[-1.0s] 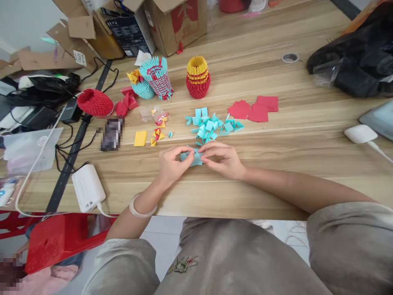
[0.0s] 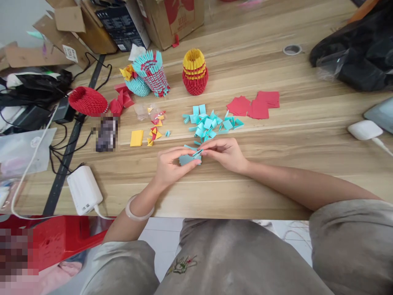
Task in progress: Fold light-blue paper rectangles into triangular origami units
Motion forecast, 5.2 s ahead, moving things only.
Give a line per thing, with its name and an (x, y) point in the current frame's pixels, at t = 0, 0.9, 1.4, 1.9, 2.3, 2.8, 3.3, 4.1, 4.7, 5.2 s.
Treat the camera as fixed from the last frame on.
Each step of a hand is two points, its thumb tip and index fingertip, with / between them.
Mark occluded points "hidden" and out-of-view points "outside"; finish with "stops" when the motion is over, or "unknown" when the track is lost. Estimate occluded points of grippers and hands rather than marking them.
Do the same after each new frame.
light-blue paper piece: (198, 153) (199, 154) (206, 139) (216, 126) stops
light-blue paper piece: hidden hidden hidden (192, 157) (193, 156) (191, 147) (200, 146) (200, 150) stops
left hand: (200, 160)/(197, 155) (197, 157)/(198, 156) (195, 157)/(190, 152) (191, 165)/(192, 156) (191, 165)/(193, 160) (184, 149)/(186, 149) (196, 156)/(198, 154) (200, 158)/(200, 151) (201, 160)/(201, 151) (200, 157)/(200, 148)
right hand: (202, 154)/(200, 152) (202, 154)/(200, 153) (208, 137)/(212, 141) (211, 128)/(219, 135) (210, 130)/(217, 136) (203, 145)/(208, 148) (200, 154)/(198, 153) (201, 147)/(201, 156) stops

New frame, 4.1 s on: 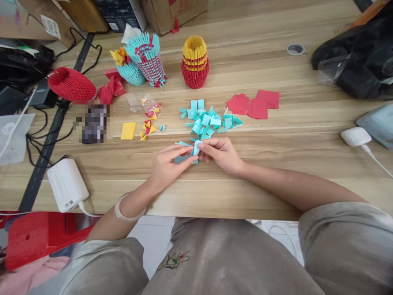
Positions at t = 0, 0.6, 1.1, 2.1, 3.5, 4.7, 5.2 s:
left hand: (196, 157)/(196, 149) (197, 159)/(197, 150) (196, 156)/(196, 146) (193, 155)/(196, 148) (193, 155)/(197, 148) (190, 151)/(190, 149) (186, 149)/(187, 150)
right hand: (198, 145)/(197, 155) (198, 143)/(198, 153) (200, 143)/(196, 152) (198, 147)/(196, 153) (196, 151)/(199, 158) (196, 148)/(200, 154) (195, 156)/(193, 160)

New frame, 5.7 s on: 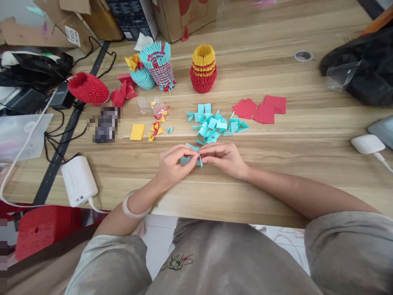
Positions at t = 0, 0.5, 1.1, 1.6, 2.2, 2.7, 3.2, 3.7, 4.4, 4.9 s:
right hand: (201, 163)/(198, 155) (202, 162)/(199, 153) (200, 164)/(198, 158) (203, 157)/(203, 152) (205, 155)/(207, 152) (204, 157)/(207, 152) (204, 157)/(207, 154) (205, 157)/(208, 154) (204, 158)/(205, 154) (204, 156)/(204, 152)

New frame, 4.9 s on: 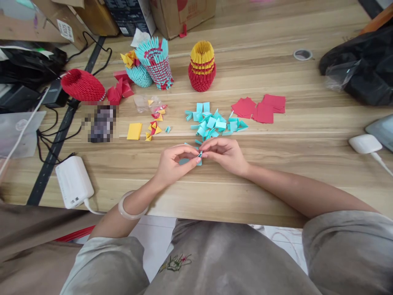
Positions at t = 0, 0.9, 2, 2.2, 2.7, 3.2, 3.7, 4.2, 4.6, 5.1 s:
light-blue paper piece: (200, 155) (199, 163) (199, 166) (199, 166) (198, 156) (199, 156) (201, 156) (220, 126) (224, 125) (219, 126)
light-blue paper piece: hidden hidden hidden hidden hidden hidden hidden (192, 157) (192, 157) (188, 147)
left hand: (201, 160)/(200, 156) (197, 157)/(196, 159) (201, 162)/(199, 163) (201, 162)/(201, 163) (201, 160)/(198, 159) (200, 160)/(196, 163) (198, 158)/(198, 161) (191, 165)/(193, 156) (190, 166)/(192, 157) (189, 151)/(189, 150)
right hand: (203, 156)/(202, 152) (201, 159)/(199, 159) (202, 164)/(203, 163) (203, 163)/(203, 163) (204, 156)/(205, 155) (204, 157)/(204, 157) (205, 154)/(205, 156) (217, 128)/(221, 130) (216, 129)/(220, 130) (217, 127)/(218, 115)

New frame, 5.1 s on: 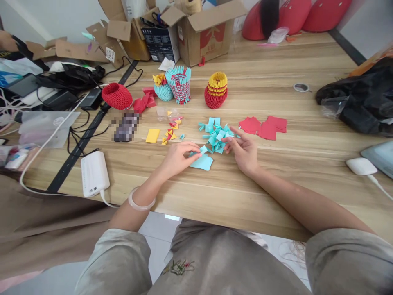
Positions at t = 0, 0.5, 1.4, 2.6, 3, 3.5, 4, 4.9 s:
light-blue paper piece: (201, 152) (208, 158) (211, 159) (210, 160) (210, 159) (216, 154) (216, 155) (207, 157)
left hand: (202, 155)/(202, 154) (210, 158)/(207, 162) (210, 160)/(209, 154) (208, 160)/(211, 155) (209, 159)/(212, 154) (209, 160)/(210, 157) (208, 161)/(211, 159) (207, 159)/(207, 157)
right hand: (228, 137)/(229, 128) (209, 163)/(209, 163) (214, 155)/(213, 161) (214, 155)/(215, 160) (215, 154)/(216, 159) (213, 156)/(215, 161) (211, 160)/(212, 165) (214, 157)/(214, 160)

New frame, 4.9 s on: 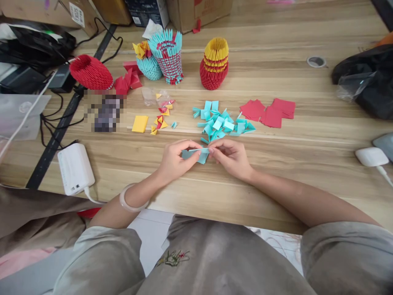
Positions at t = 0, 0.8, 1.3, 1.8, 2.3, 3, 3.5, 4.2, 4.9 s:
light-blue paper piece: (201, 151) (203, 157) (205, 153) (206, 153) (206, 152) (207, 152) (214, 140) (221, 126) hidden
left hand: (201, 153)/(201, 151) (201, 152)/(202, 157) (202, 156)/(206, 152) (203, 155)/(205, 154) (203, 154)/(205, 154) (204, 154)/(207, 155) (201, 169)/(204, 148) (198, 162)/(198, 152) (205, 152)/(198, 150)
right hand: (209, 151)/(209, 154) (207, 159)/(203, 158) (208, 156)/(208, 151) (208, 154)/(209, 152) (208, 155)/(209, 153) (209, 153)/(210, 154) (217, 138)/(220, 141) (222, 130)/(220, 133) (207, 156)/(204, 156)

